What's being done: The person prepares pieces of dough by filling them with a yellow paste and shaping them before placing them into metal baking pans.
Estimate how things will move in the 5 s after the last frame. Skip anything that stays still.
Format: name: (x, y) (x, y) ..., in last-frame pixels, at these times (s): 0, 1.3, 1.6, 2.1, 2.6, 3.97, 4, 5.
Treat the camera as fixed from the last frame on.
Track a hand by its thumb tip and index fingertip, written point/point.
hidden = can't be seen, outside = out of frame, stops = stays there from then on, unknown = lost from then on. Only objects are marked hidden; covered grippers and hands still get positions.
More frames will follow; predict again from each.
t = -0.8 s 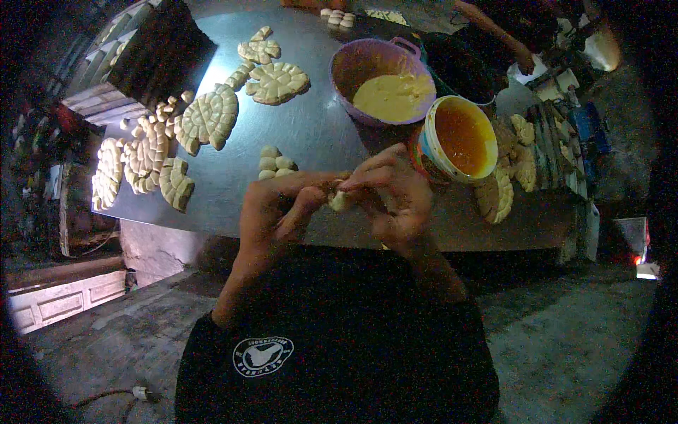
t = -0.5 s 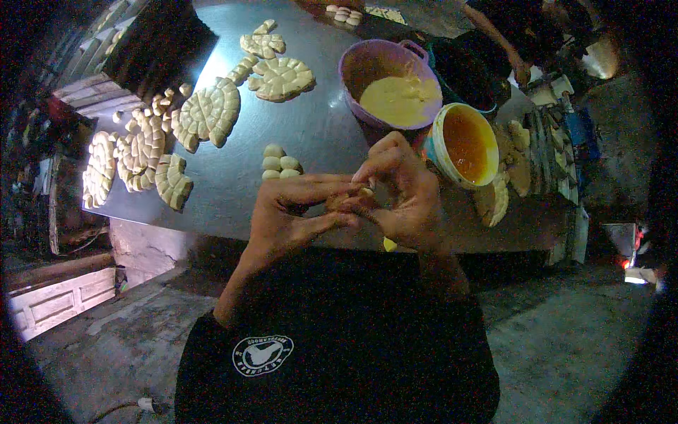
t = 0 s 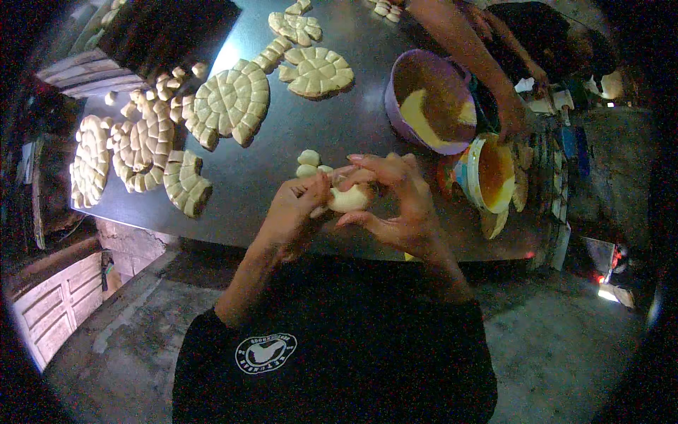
small dough piece: (349, 197) (329, 157) stops
small dough piece: (208, 139) (208, 139) (201, 130) (369, 206) (486, 211) (488, 104) (482, 105) (470, 250)
left hand: (331, 184)/(350, 182) (234, 167)/(228, 153) (184, 206)/(178, 193) (360, 212)/(355, 195) (453, 220)/(447, 190) (428, 142)/(424, 123) (433, 139)/(427, 121) (460, 234)/(459, 224)
right hand: (344, 223)/(355, 161) (265, 156)/(251, 147) (209, 149)/(200, 144) (370, 212)/(368, 198) (478, 230)/(483, 193) (497, 100)/(482, 95) (499, 102)/(482, 92) (465, 269)/(478, 263)

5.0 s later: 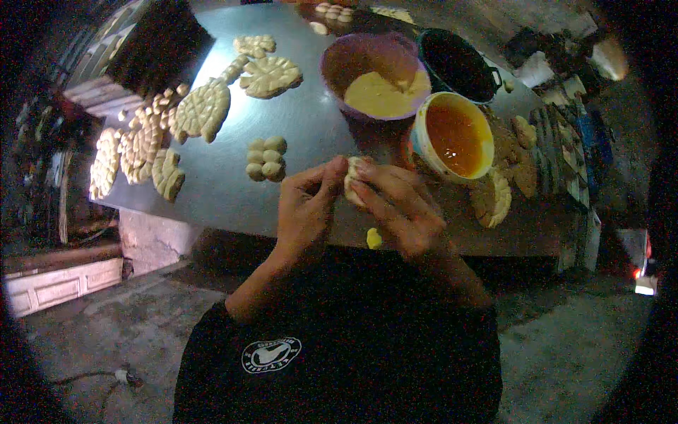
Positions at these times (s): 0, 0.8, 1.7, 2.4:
small dough piece: (357, 180) (262, 183) hidden hidden
small dough piece: (180, 136) (180, 136) (180, 136) (190, 176)
left hand: (345, 165)/(359, 162) (266, 176)/(280, 176) (235, 179)/(238, 171) (171, 188)/(174, 182)
right hand: (368, 213)/(353, 186) (269, 203)/(264, 151) (281, 159)/(283, 155) (195, 164)/(190, 164)

